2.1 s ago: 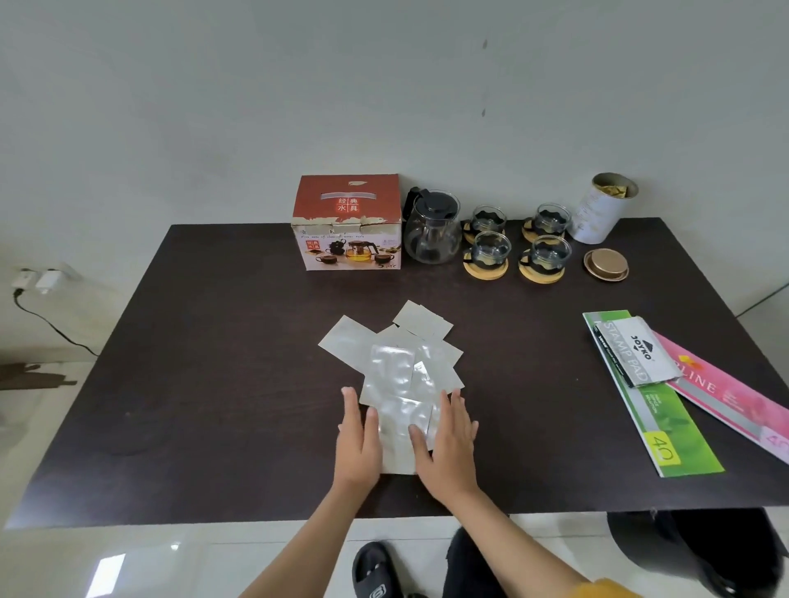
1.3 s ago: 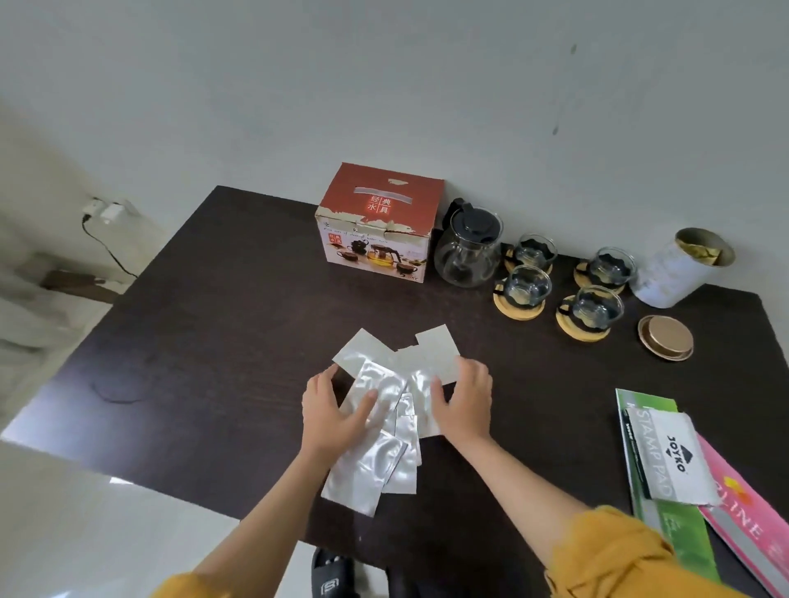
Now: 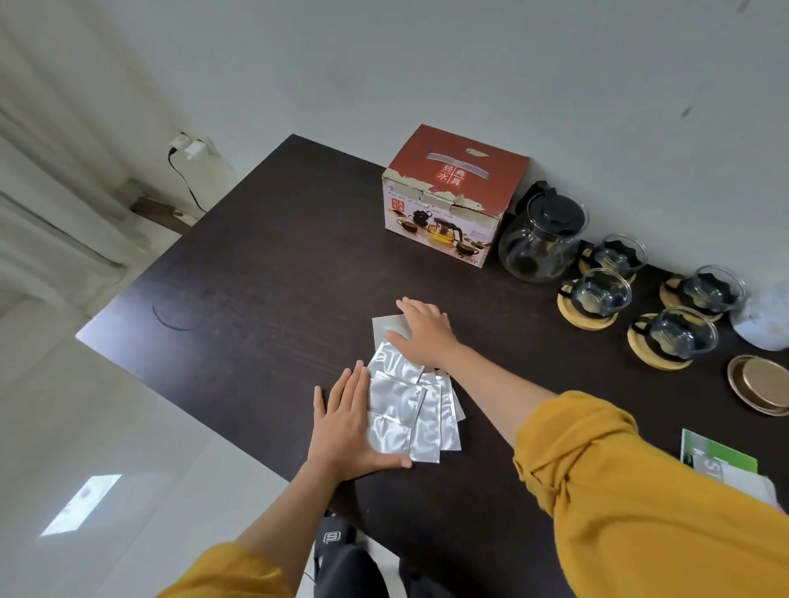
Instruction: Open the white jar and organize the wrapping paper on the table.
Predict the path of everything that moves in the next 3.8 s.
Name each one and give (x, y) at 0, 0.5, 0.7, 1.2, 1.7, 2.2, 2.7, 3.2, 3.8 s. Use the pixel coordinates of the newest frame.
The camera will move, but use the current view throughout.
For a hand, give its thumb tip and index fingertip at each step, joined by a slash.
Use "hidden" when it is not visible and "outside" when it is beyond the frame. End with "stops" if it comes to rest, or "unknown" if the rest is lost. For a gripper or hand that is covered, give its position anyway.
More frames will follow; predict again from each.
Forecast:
bunch of silver foil wrappers: (411, 399) (412, 408) (411, 403) (401, 396) (397, 402) (393, 418) (407, 404) (443, 394) (542, 452)
left hand: (416, 461)/(365, 367) (414, 459)/(363, 365) (416, 463)/(369, 370) (400, 411)/(374, 370) (405, 414)/(377, 343) (402, 416)/(389, 381) (392, 424)/(391, 400) (403, 434)/(406, 410) (537, 519)/(550, 511)
right hand: (388, 328)/(399, 300) (413, 360)/(427, 328) (452, 392)/(482, 370) (423, 399)/(447, 377) (404, 417)/(447, 358) (409, 419)/(418, 400) (412, 410)/(454, 384) (418, 416)/(428, 417) (565, 533)/(575, 529)

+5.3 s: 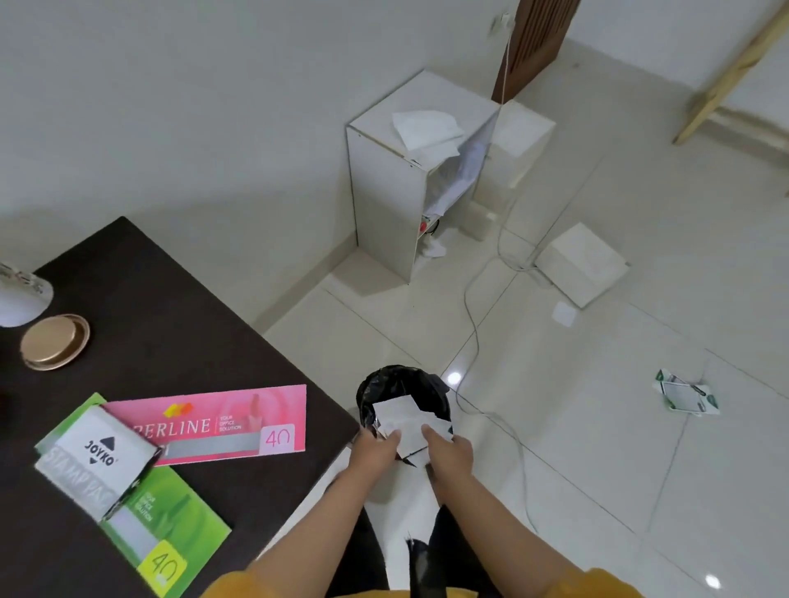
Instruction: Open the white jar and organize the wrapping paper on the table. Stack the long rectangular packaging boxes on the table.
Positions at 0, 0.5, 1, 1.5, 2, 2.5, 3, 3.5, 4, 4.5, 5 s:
bunch of silver foil wrappers: (411, 427) (391, 427) (391, 427) (391, 427) (391, 427) (391, 427) (391, 427) (391, 427) hidden hidden hidden
long green package: (148, 512) (148, 512) (148, 512) (149, 503) (156, 504) (135, 530) (99, 428) (95, 508) hidden hidden hidden
long pink package: (207, 425) (207, 425) (207, 425) (197, 420) (192, 449) (171, 483) (157, 500) (158, 491) (143, 495) (144, 492) (141, 487)
white Joyko stamp pad box: (97, 461) (97, 461) (97, 461) (97, 461) (45, 479) outside outside stops
left hand: (398, 433)/(382, 429) (411, 436)/(393, 444) (309, 476)/(323, 494) (187, 536)/(145, 565) (165, 521)/(123, 540) (156, 525)/(123, 543) (138, 536)/(123, 546) (124, 531)/(105, 529) (200, 571)/(117, 551) (198, 584)/(166, 553) (189, 577)/(163, 556)
right hand: (415, 423)/(435, 434) (452, 413)/(459, 418) (324, 400)/(319, 398) (248, 454)/(246, 396) (212, 497)/(225, 420) (181, 511)/(187, 470) (183, 502)/(173, 509) (197, 508)/(190, 490) (196, 523)/(185, 484) (218, 551)/(191, 518) (219, 535)/(189, 511)

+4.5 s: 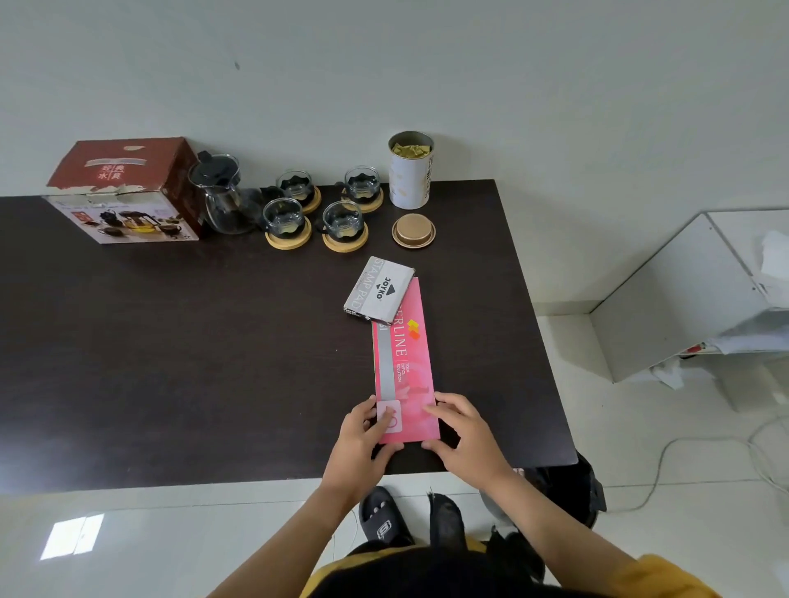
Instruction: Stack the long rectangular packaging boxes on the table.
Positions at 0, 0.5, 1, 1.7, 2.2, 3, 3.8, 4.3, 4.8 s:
long pink package: (402, 361) (401, 356) (399, 356) (400, 358) (399, 355) (401, 356) (398, 352) (430, 329) (480, 252)
white Joyko stamp pad box: (380, 290) (380, 290) (380, 290) (381, 266) (397, 264) (397, 268) (392, 267) (435, 238) (489, 165)
left hand: (396, 448)/(395, 410) (396, 438)/(390, 410) (406, 439)/(385, 391) (362, 290)/(340, 284) (373, 290)/(371, 291) (375, 299)/(371, 288) (375, 299)/(372, 303) (414, 274)/(411, 278) (460, 203)/(460, 214)
right hand: (424, 442)/(423, 405) (427, 432)/(422, 399) (416, 430)/(424, 388) (421, 304)/(426, 294) (421, 294)/(422, 303) (412, 292)/(416, 300) (401, 294)/(413, 294) (443, 279)/(447, 275) (488, 208)/(493, 204)

